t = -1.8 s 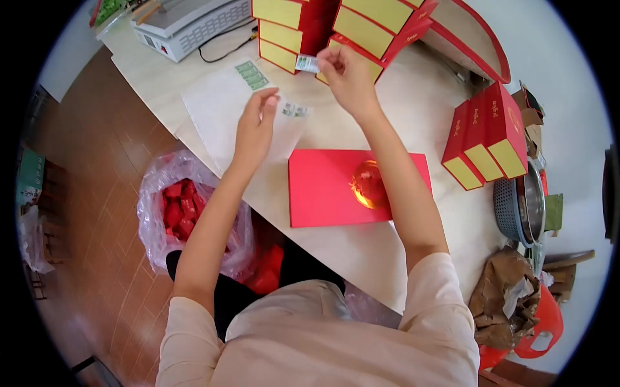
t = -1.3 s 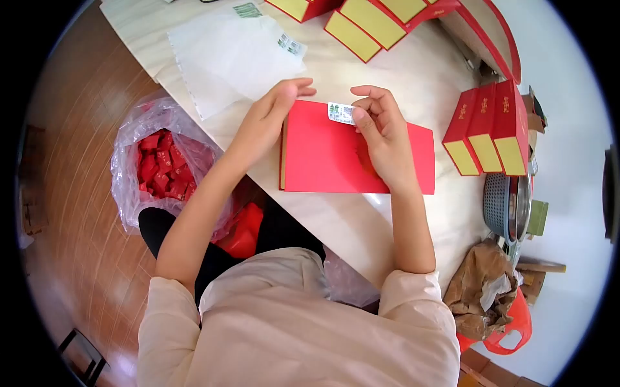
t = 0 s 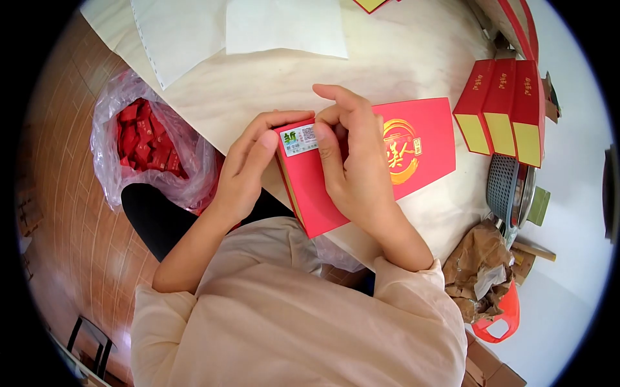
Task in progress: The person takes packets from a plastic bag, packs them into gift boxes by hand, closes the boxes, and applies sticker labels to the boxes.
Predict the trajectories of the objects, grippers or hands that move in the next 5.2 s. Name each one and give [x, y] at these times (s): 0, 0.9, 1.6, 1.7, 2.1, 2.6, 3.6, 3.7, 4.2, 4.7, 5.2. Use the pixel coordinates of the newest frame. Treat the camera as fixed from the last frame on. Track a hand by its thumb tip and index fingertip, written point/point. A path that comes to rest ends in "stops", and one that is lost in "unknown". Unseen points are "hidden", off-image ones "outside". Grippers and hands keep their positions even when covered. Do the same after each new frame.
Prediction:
red gift box: [368, 163] [370, 159] [374, 159] [371, 166] [475, 181] [371, 142] stops
white QR code sticker: [300, 139] [290, 150] [282, 197] [282, 197] hidden hidden hidden hidden hidden hidden hidden
green sticker: outside outside outside outside outside outside outside outside outside outside [376, 186]
left hand: [272, 128]/[302, 115] [321, 129]/[321, 117] [272, 118]/[304, 130] [274, 135]/[302, 143] [154, 108]/[227, 86] [202, 14]/outside [223, 22]/outside [222, 22]/outside [222, 22]/outside [190, 6]/[220, 6] [345, 187]/[357, 179]
right hand: [319, 131]/[319, 92] [357, 117]/[354, 84] [302, 229]/[323, 216] [300, 223]/[340, 225] [519, 272]/[533, 240] [466, 125]/[491, 104] outside outside outside outside [376, 185]/[385, 171]

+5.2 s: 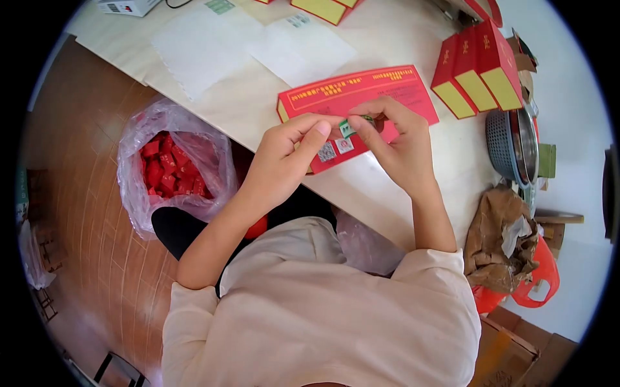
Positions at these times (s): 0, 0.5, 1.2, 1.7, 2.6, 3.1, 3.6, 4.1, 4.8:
red gift box: [356, 108] [356, 108] [356, 108] [356, 108] [379, 131] [532, 13] hidden hidden hidden
green sticker: [355, 126] [369, 135] [366, 136] [371, 133] [371, 133] [371, 133] hidden hidden hidden
left hand: [326, 120]/[340, 124] [332, 158]/[340, 150] [335, 163]/[350, 146] [360, 181]/[371, 130] [343, 156]/[334, 124] [323, 139]/[329, 113] [314, 152]/[318, 132] unknown
right hand: [353, 123]/[357, 112] [366, 132]/[366, 127] [364, 134]/[365, 129] [406, 98]/[397, 103] [396, 176]/[383, 154] [571, 123]/[560, 76] unknown

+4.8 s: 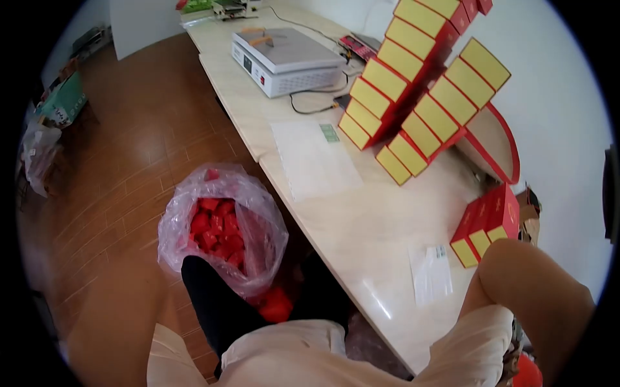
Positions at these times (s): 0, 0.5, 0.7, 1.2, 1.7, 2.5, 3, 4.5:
small white sticker sheet: [430, 273] [430, 273] [430, 273] [430, 273] [408, 257] [355, 185] stops
red gift box: [503, 212] [503, 212] [503, 212] [503, 212] [503, 212] [503, 212] [499, 216] [431, 261]
left hand: outside/[141, 348] [229, 350]/[223, 270] [250, 310]/[248, 254] [277, 271]/[278, 244] [229, 292]/[230, 259] [300, 282]/[305, 278] [367, 376]/[386, 369] [383, 250]/[384, 222]

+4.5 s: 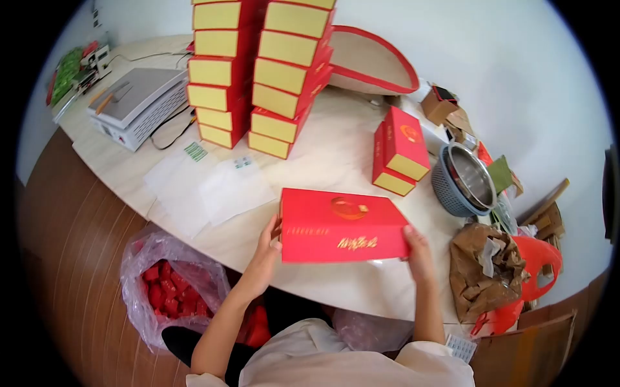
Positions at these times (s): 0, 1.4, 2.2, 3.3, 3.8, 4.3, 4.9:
red gift box: [343, 225] [264, 212] stops
clear plastic bag of red packets: [174, 288] [174, 288] [188, 298] [179, 312] [185, 303] stops
bunch of red packets: hidden hidden hidden hidden [157, 334] [165, 335] [150, 352]
left hand: [283, 244]/[272, 214] [185, 357]/[184, 352] [209, 328]/[203, 341] [175, 367]/[175, 368] [168, 343]/[165, 339] [168, 337]/[172, 334] [160, 345]/[168, 344]
right hand: [409, 224]/[397, 233] [204, 327]/[197, 324] [238, 340]/[221, 336] [222, 356]/[219, 344] [185, 316]/[184, 295] [188, 326]/[191, 326] [187, 333]/[176, 327]

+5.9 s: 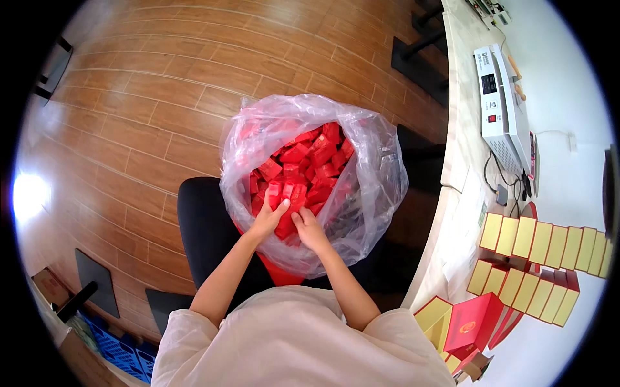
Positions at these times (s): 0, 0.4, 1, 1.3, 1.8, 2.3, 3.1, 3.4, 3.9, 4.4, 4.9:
bunch of red packets: [286, 201] [266, 187] [271, 187] [302, 210] [290, 299] [459, 355] [443, 341] [442, 341] [439, 341] stops
left hand: [287, 200]/[276, 185] [278, 189]/[260, 182] [277, 180]/[265, 177] [309, 203]/[297, 188] [292, 296]/[276, 264] [460, 349]/[471, 326] [454, 333]/[455, 322] [454, 329]/[453, 322] [451, 332]/[452, 324] stops
right hand: [292, 214]/[293, 210] [300, 166]/[307, 155] [315, 155]/[314, 151] [317, 193]/[320, 181] [300, 286]/[293, 266] [464, 347]/[472, 329] [452, 334]/[450, 323] [452, 335]/[452, 324] [452, 337]/[450, 325] [451, 336]/[443, 329] [453, 335]/[446, 333]

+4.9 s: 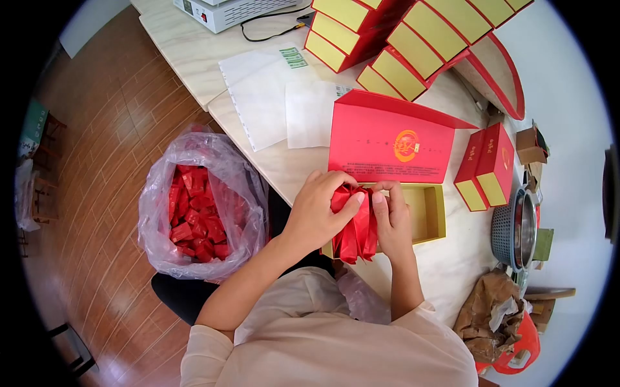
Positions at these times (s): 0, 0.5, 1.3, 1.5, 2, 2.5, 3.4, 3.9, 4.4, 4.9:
bunch of red packets: [354, 223] [353, 223] [349, 187] [352, 195] [319, 202] [319, 202] [319, 202] hidden hidden hidden
left hand: [358, 198]/[353, 186] [351, 193]/[345, 155] [345, 207]/[320, 166] [313, 229]/[298, 186] [198, 251]/[199, 248] [196, 242]/[199, 240] [163, 250]/[176, 234] [179, 250]/[185, 254] [173, 247]/[184, 254] [179, 245]/[184, 258]
right hand: [378, 190]/[373, 194] [365, 191]/[368, 195] [348, 185]/[357, 180] [346, 183]/[359, 166] [197, 219]/[185, 206] [222, 203]/[215, 200] [177, 229]/[178, 217] [196, 227]/[200, 212] [187, 237]/[186, 239] [180, 228]/[173, 217]

